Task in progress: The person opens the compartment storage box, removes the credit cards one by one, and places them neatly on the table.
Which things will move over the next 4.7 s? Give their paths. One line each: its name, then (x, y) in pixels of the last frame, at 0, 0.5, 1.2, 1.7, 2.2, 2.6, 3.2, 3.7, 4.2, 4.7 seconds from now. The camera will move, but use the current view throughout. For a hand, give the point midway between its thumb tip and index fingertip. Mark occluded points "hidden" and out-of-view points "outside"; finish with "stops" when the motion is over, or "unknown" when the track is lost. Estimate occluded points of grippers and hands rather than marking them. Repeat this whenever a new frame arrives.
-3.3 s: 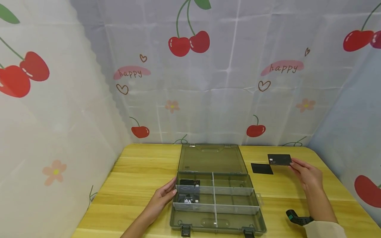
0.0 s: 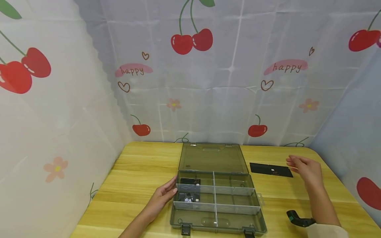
right hand: (293, 156) (282, 151) (269, 152) (255, 156) (240, 162) (236, 163) (219, 177) (210, 184) (206, 187) (203, 188)

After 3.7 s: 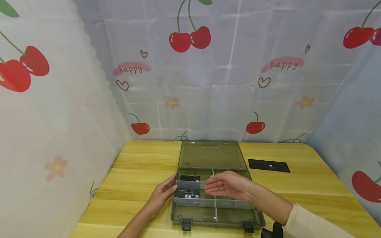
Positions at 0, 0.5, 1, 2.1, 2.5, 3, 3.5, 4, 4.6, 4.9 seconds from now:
right hand: (210, 180) (206, 183) (203, 184) (201, 184) (200, 182) (197, 184) (194, 183) (192, 185) (193, 186) (197, 184)

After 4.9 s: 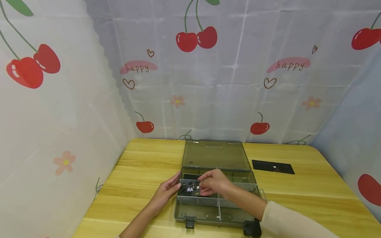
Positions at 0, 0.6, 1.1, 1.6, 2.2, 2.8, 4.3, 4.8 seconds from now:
dark VIP card: (190, 189) (196, 188) (201, 187) (203, 188) (210, 185) (223, 182) (248, 167) (255, 165)
right hand: (200, 183) (206, 182) (211, 182) (214, 181) (222, 179) (235, 177) (260, 165) (266, 163)

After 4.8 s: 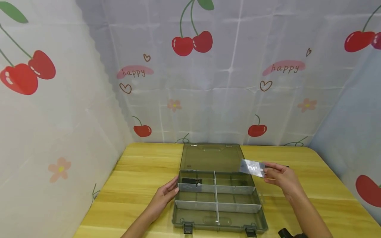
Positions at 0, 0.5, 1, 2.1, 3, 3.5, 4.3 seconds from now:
dark VIP card: (252, 168) (261, 166) (267, 168) (266, 178) (264, 178) stops
right hand: (264, 166) (272, 165) (278, 167) (277, 176) (277, 177) (280, 175) (281, 175)

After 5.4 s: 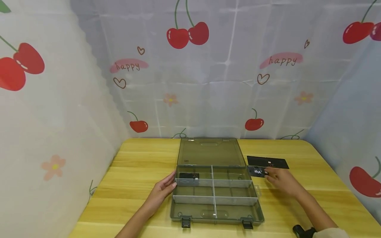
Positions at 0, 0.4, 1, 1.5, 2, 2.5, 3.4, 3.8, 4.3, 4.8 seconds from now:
right hand: (265, 174) (264, 180) (265, 177) (264, 164) (248, 159) (229, 161) (207, 163) (202, 165) stops

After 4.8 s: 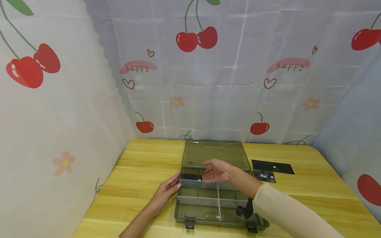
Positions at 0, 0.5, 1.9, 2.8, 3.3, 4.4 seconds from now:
black chip card: (192, 178) (191, 177) (189, 175) (188, 174) (189, 173) (196, 169)
right hand: (206, 169) (204, 170) (198, 168) (195, 170) (198, 168) (205, 165)

